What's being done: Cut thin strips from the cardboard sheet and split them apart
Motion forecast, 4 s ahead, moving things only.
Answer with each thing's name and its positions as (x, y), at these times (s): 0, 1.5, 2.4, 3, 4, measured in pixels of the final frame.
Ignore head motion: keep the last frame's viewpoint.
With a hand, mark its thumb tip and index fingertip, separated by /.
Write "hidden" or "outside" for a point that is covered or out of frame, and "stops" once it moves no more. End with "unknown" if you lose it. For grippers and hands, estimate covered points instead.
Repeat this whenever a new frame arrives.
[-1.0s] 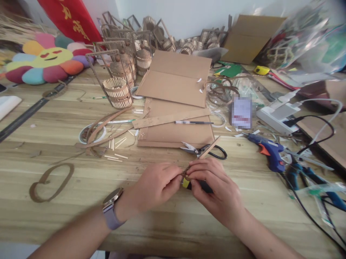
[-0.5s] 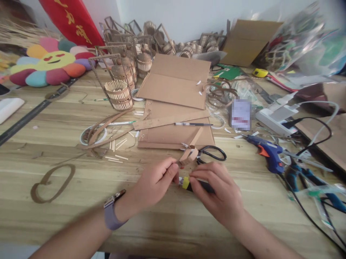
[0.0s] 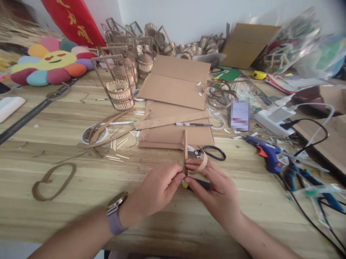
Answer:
thin cardboard strip: (187, 158) (175, 144) (174, 141) stops
black-handled scissors: (207, 153) (207, 153) (209, 153) (196, 169) (195, 170)
left hand: (182, 173)/(179, 186) (167, 147)/(170, 160) (166, 147)/(170, 157) (167, 147)/(169, 158) (169, 152)/(166, 168)
right hand: (187, 176)/(186, 171) (186, 188)/(183, 177) (209, 159)/(202, 147) (196, 174)/(187, 155) (194, 175)/(186, 157)

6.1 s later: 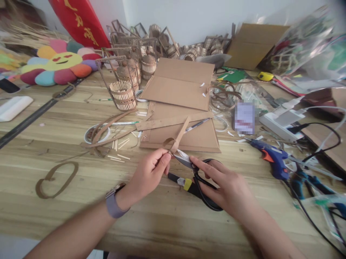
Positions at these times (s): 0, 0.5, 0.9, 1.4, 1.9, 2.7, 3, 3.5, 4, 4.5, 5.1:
thin cardboard strip: (175, 145) (176, 146) (176, 145) (174, 140) (176, 144) (186, 158) (184, 160) (182, 162) (184, 162) (186, 160) (191, 158)
black-handled scissors: (197, 173) (196, 173) (195, 175) (201, 170) (203, 159) (208, 156) stops
left hand: (170, 154)/(166, 171) (171, 155)/(165, 172) (171, 155)/(165, 172) (167, 153)/(165, 168) (171, 158)/(169, 168) (181, 174)/(181, 177) (183, 177)/(182, 181) (185, 179)/(181, 182) (185, 180)/(182, 182) (187, 181)/(177, 183) (180, 178)/(178, 186)
right hand: (201, 177)/(189, 159) (199, 174)/(190, 159) (196, 177)/(188, 160) (200, 174)/(194, 154) (205, 161)/(206, 149) (188, 174)/(187, 175) (187, 177)/(189, 178) (190, 176)/(187, 179) (192, 174)/(191, 181) (190, 175)/(187, 179) (191, 177)/(189, 183)

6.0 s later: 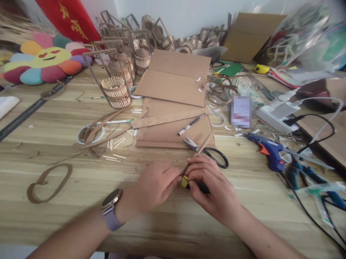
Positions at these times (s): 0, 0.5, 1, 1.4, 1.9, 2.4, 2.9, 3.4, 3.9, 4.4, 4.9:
thin cardboard strip: (197, 155) (184, 149) (187, 158) (183, 163) (182, 164) (183, 161) (186, 159) (183, 169) (184, 164) (185, 164) (184, 168)
left hand: (183, 177)/(177, 185) (176, 166)/(173, 177) (182, 179)/(181, 189) (185, 184)/(182, 192) (189, 180)/(181, 184) (179, 178)/(177, 191) (182, 177)/(177, 187) (186, 182)/(178, 192) (182, 178)/(179, 187) (175, 180)/(170, 190) (176, 184)/(166, 195)
right hand: (192, 177)/(189, 184) (198, 171)/(205, 165) (185, 183)/(186, 173) (192, 179)/(188, 182) (189, 179)/(184, 179) (190, 178)/(186, 182) (186, 181)/(185, 181) (193, 179)/(192, 183) (192, 178)/(188, 179) (185, 184)/(179, 185) (189, 184)/(186, 186)

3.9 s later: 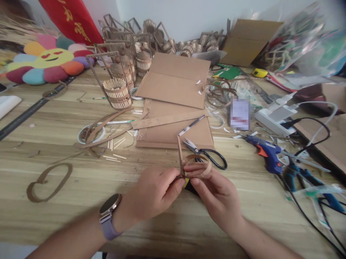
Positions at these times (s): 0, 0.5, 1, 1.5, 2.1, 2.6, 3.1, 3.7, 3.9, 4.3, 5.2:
thin cardboard strip: (183, 165) (184, 164) (184, 168) (184, 174) (183, 170) (185, 170) (188, 166) (187, 178) (185, 174) (185, 168) (185, 167)
left hand: (181, 178)/(178, 187) (174, 180)/(170, 190) (175, 184)/(165, 194) (181, 182)/(174, 193) (177, 183)/(170, 196) (183, 181)/(174, 192) (179, 177)/(174, 192) (183, 186)/(174, 202) (189, 186)/(174, 192) (182, 179)/(175, 192) (183, 179)/(180, 185)
right hand: (191, 178)/(187, 179) (184, 184)/(179, 185) (188, 184)/(185, 186) (189, 184)/(186, 185) (190, 183)/(188, 190) (192, 182)/(191, 186) (191, 183)/(189, 185) (197, 178)/(198, 183) (195, 181)/(195, 186) (188, 183)/(189, 186) (192, 186)/(190, 190)

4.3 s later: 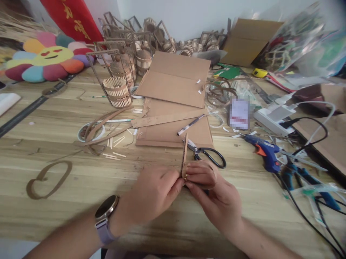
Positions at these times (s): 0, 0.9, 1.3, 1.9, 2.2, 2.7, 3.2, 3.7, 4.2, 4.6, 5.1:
thin cardboard strip: (184, 165) (184, 165) (184, 174) (185, 170) (185, 165) (185, 171) (185, 167) (185, 177) (184, 176) (185, 171) (184, 174)
left hand: (181, 177)/(175, 190) (183, 177)/(179, 183) (182, 181)/(176, 193) (190, 181)/(178, 183) (181, 173)/(179, 181) (184, 180)/(179, 186) (184, 176)/(176, 181) (187, 182)/(177, 189) (192, 188)/(175, 191) (184, 179)/(177, 187) (192, 188)/(174, 190)
right hand: (187, 181)/(188, 183) (192, 183)/(189, 187) (196, 181)/(196, 184) (197, 186)/(199, 191) (187, 184)/(190, 182) (197, 177)/(198, 182) (192, 184)/(192, 188) (196, 178)/(193, 181) (199, 183)/(198, 184) (192, 181)/(193, 186) (199, 177)/(197, 183)

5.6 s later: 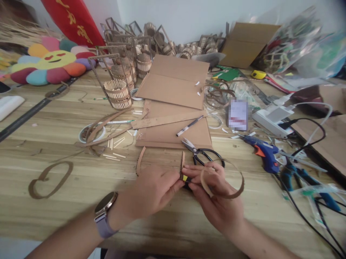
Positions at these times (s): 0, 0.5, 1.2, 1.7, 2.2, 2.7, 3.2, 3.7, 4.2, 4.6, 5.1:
thin cardboard strip: (183, 173) (182, 179) (184, 179) (183, 178) (185, 184) (183, 179) (185, 185) (183, 180) (187, 182) (184, 179) (190, 157)
left hand: (183, 181)/(176, 189) (189, 187)/(173, 192) (184, 186)/(174, 194) (183, 181)/(174, 188) (185, 192)/(170, 198) (182, 181)/(176, 188) (181, 189)/(171, 202) (184, 184)/(176, 189) (187, 188)/(175, 193) (187, 188)/(178, 188) (150, 163)/(143, 170)
right hand: (192, 180)/(192, 184) (196, 184)/(194, 191) (198, 176)/(196, 180) (189, 185)/(189, 186) (199, 176)/(195, 180) (189, 185)/(189, 188) (199, 179)/(197, 184) (189, 187)/(189, 191) (207, 168)/(206, 172) (191, 179)/(190, 185) (244, 142)/(248, 144)

